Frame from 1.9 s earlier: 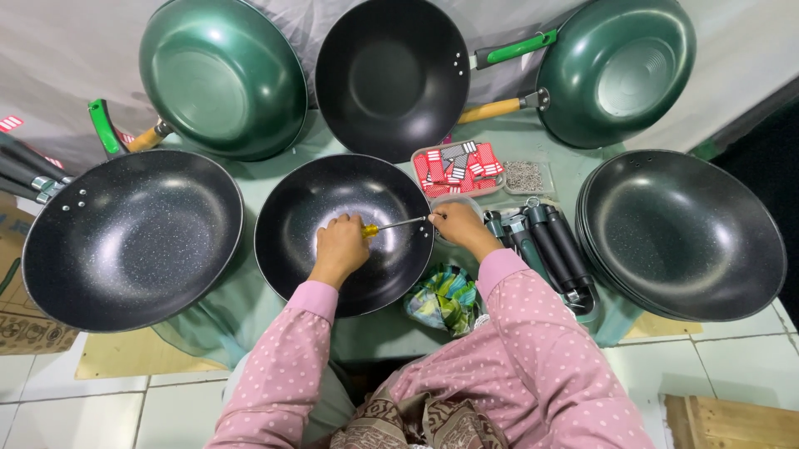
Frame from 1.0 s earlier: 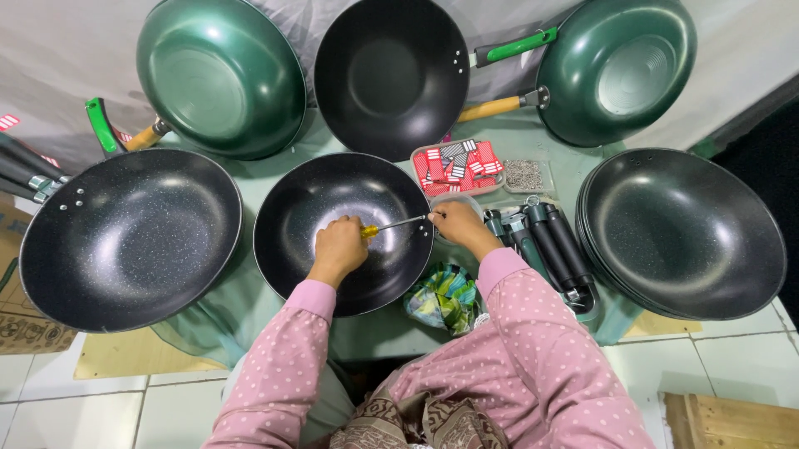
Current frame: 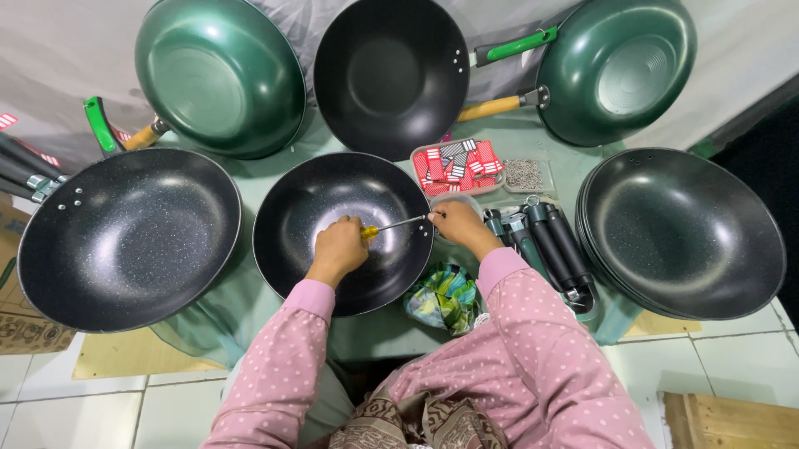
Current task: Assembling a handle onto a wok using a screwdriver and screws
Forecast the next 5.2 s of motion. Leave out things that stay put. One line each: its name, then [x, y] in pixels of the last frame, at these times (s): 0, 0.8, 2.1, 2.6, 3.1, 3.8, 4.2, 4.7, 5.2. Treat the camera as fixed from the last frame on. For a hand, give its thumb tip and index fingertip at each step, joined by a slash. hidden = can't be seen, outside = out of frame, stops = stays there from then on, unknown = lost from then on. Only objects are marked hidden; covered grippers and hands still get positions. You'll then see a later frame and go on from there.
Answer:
yellow-handled screwdriver: [377, 229] [378, 230] [378, 230] [377, 230] [378, 228] [378, 218] [412, 217] [480, 269] [483, 285]
left hand: [365, 243]/[357, 233] [364, 243]/[355, 234] [371, 242]/[356, 235] [366, 242]/[357, 234] [367, 240]/[359, 233] [370, 232]/[359, 221] [407, 230]/[396, 225] [479, 283]/[463, 283] [492, 299]/[474, 300]
right hand: [430, 216]/[430, 215] [431, 216]/[431, 214] [430, 215]/[432, 214] [431, 215]/[432, 214] [431, 216]/[432, 214] [433, 214]/[434, 213] [466, 200]/[461, 196] [505, 243]/[503, 246] [486, 284]/[485, 278]

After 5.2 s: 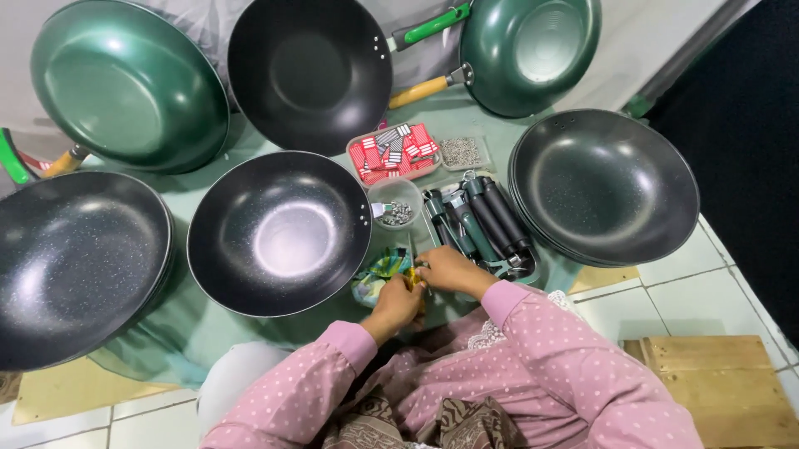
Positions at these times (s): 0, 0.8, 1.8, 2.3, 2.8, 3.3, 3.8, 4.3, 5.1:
yellow-handled screwdriver: [412, 274] [435, 274] stops
black wok handle: hidden [481, 239] [448, 220] [339, 207] [324, 225] [310, 213] [327, 222] [323, 223] [317, 222]
left hand: [426, 286]/[411, 289] [477, 226]/[474, 219] [463, 234]/[452, 230] [312, 200]/[296, 183] [332, 234]/[304, 193] [276, 205]/[254, 186] [331, 225]/[346, 240] [295, 211]/[306, 217] [313, 228]/[284, 186]
right hand: [419, 272]/[419, 267] [478, 201]/[483, 192] [449, 189]/[461, 169] [366, 221]/[369, 202] [334, 253]/[322, 229] [316, 238]/[318, 209] [298, 235]/[312, 206] [293, 238]/[301, 207] [316, 243]/[319, 215]

